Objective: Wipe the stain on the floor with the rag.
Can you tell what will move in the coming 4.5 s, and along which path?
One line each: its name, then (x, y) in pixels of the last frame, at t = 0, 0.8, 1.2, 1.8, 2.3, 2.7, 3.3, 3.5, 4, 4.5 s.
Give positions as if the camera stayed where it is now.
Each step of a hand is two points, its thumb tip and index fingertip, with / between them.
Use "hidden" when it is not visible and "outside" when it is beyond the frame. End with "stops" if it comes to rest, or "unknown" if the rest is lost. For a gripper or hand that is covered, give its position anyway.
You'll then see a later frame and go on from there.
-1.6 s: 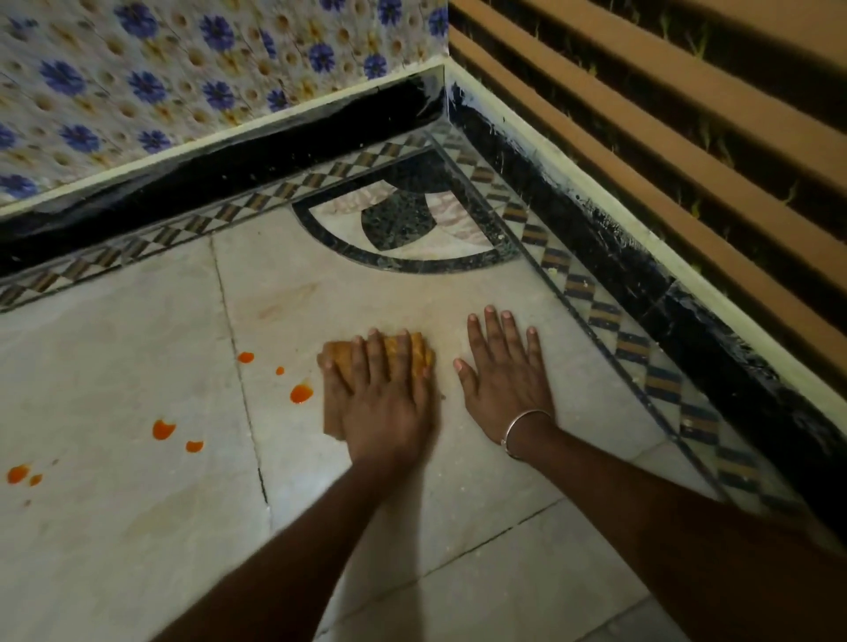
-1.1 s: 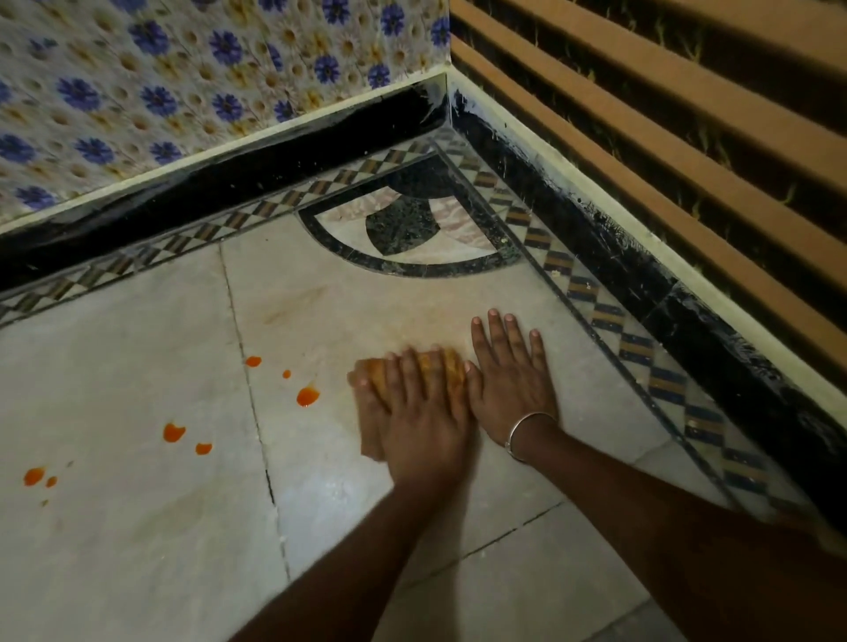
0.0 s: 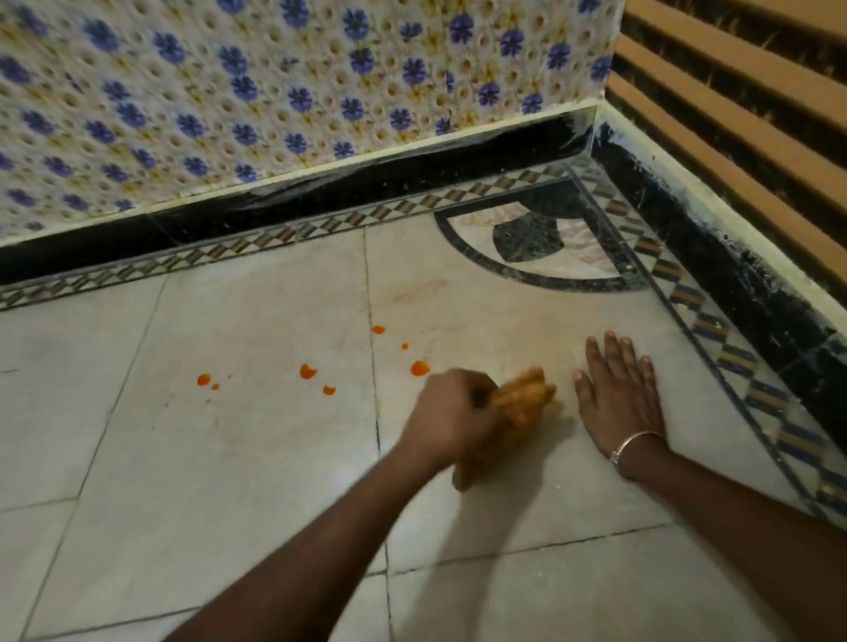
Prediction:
orange patterned rag: (508, 417) (410, 319) (428, 338) (410, 307) (417, 301) (430, 316) (425, 333) (396, 358) (420, 385) (419, 412)
left hand: (509, 402)/(502, 414) (435, 323)/(419, 292) (460, 344)/(441, 311) (434, 311)/(418, 279) (438, 306)/(425, 275) (459, 319)/(439, 288) (449, 340)/(433, 305) (423, 360)/(397, 331) (453, 391)/(423, 352) (448, 453)/(444, 423)
right hand: (581, 372)/(593, 341) (478, 344)/(480, 310) (482, 344)/(481, 311) (482, 344)/(481, 311) (485, 342)/(481, 309) (485, 342)/(482, 310) (484, 343)/(482, 312) (486, 352)/(484, 318) (496, 352)/(485, 319) (511, 394)/(450, 356)

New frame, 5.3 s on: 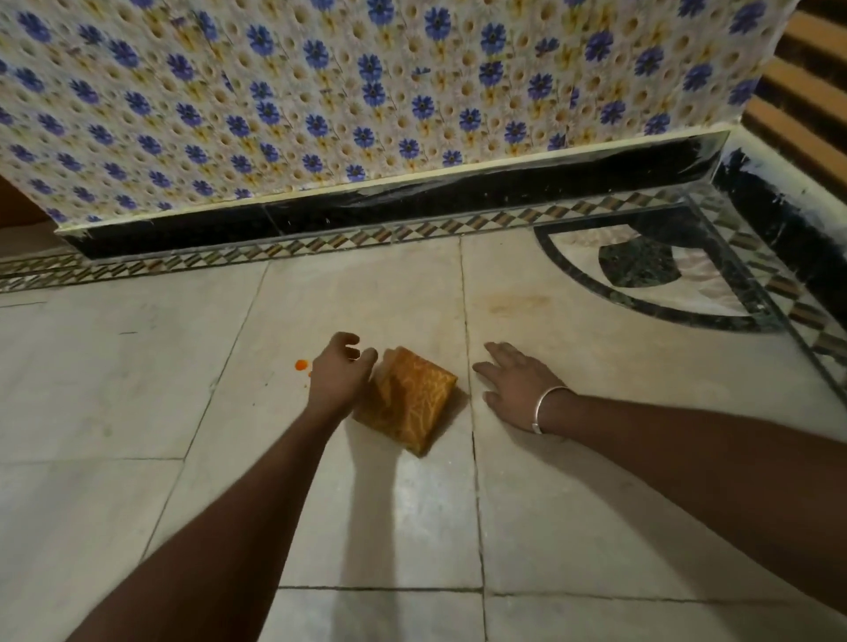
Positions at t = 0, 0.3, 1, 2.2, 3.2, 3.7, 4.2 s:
orange patterned rag: (406, 398) (417, 379) (395, 364) (390, 391) (386, 303) (328, 339) (309, 375)
left hand: (372, 350)/(358, 341) (444, 378)/(417, 346) (418, 359)/(390, 335) (414, 386)/(381, 361) (400, 216)/(416, 254) (317, 309)/(320, 307) (338, 367)/(311, 342)
right hand: (484, 391)/(475, 360) (467, 392)/(468, 353) (471, 396)/(476, 356) (470, 394)/(474, 352) (395, 263)/(387, 249) (338, 314)/(347, 322) (364, 377)/(373, 345)

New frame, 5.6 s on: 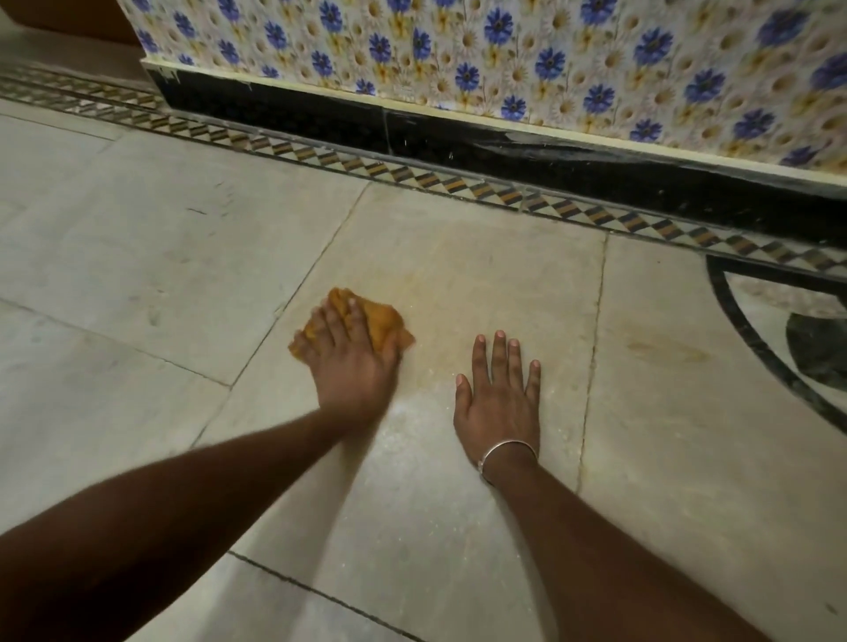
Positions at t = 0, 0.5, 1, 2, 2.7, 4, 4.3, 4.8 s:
orange patterned rag: (353, 331) (359, 338) (354, 343) (436, 378) (449, 383) (476, 329) (552, 328) (608, 245)
left hand: (393, 331)/(347, 300) (394, 343)/(356, 309) (390, 346)/(350, 311) (416, 317)/(452, 353) (445, 359)/(445, 334) (394, 263)/(401, 242) (500, 192)/(499, 161) (533, 229)/(562, 172)
right hand: (464, 376)/(487, 338) (465, 377)/(487, 339) (465, 376)/(487, 339) (473, 351)/(447, 360) (471, 394)/(489, 357) (565, 294)/(609, 204) (565, 222)/(569, 180) (724, 48)/(720, 25)

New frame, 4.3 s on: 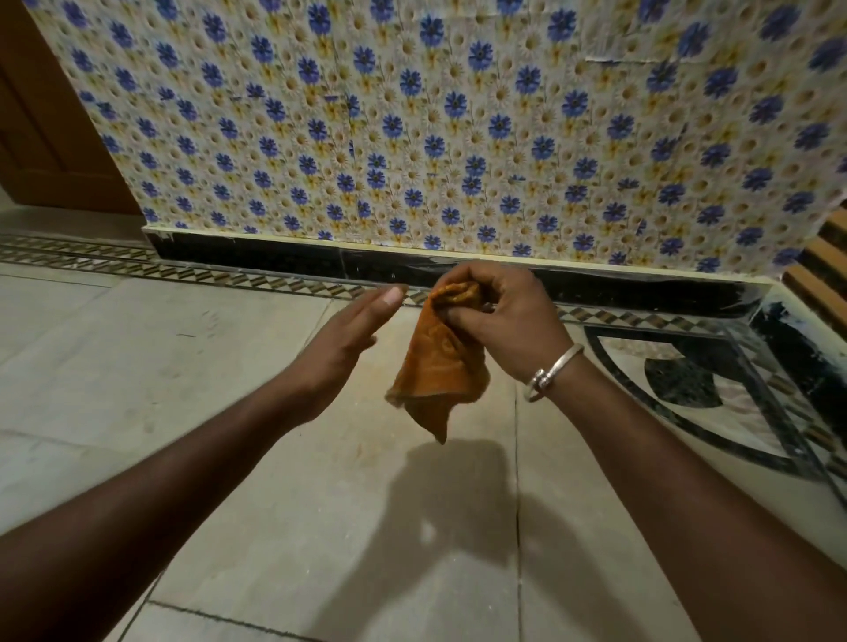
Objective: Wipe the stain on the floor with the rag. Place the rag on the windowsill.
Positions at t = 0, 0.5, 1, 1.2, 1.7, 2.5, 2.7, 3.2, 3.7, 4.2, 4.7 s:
orange patterned rag: (442, 357) (460, 314) (444, 411) (438, 411) (451, 368) (410, 311) (405, 294) (406, 380) (429, 421) (389, 391) (400, 340)
left hand: (405, 295)/(409, 281) (423, 310)/(437, 284) (425, 333)/(442, 342) (438, 364)/(431, 355) (408, 317)/(429, 310) (373, 265)/(385, 270) (346, 234)/(366, 261) (397, 339)/(397, 340) (439, 476)/(426, 375) (378, 380)/(387, 377) (429, 342)/(415, 326)
right hand: (438, 306)/(435, 288) (475, 239)/(477, 229) (479, 325)/(462, 363) (446, 364)/(433, 376) (485, 313)/(493, 266) (444, 283)/(444, 264) (439, 247)/(434, 248) (426, 353)/(449, 337) (449, 406)/(434, 381) (453, 373)/(459, 366) (457, 373)/(476, 351)

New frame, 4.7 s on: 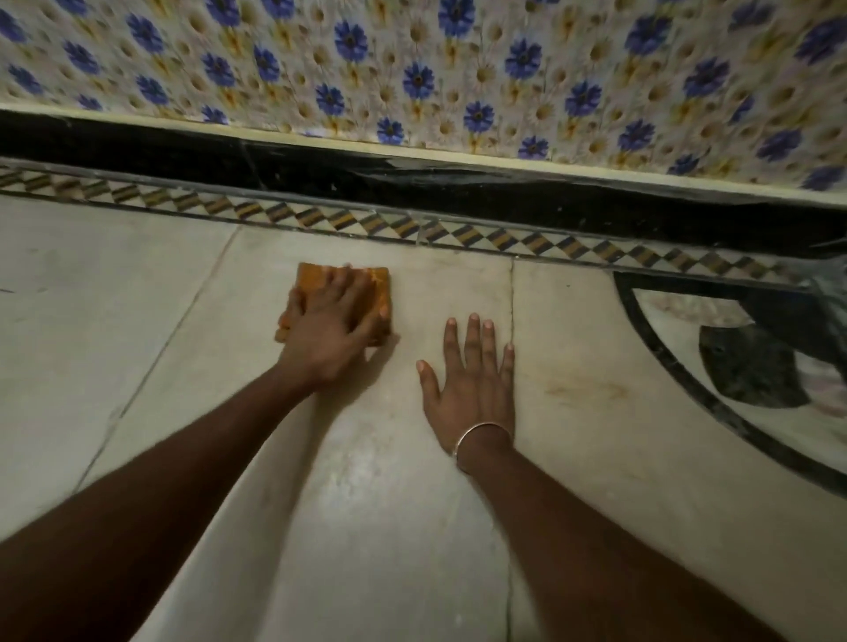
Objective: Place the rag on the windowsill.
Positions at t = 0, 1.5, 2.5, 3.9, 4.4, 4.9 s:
orange patterned rag: (337, 303) (481, 346) outside hidden hidden hidden
left hand: (382, 311)/(364, 276) (428, 202)/(521, 269) unknown
right hand: (426, 361)/(456, 319) (530, 337)/(509, 309) unknown

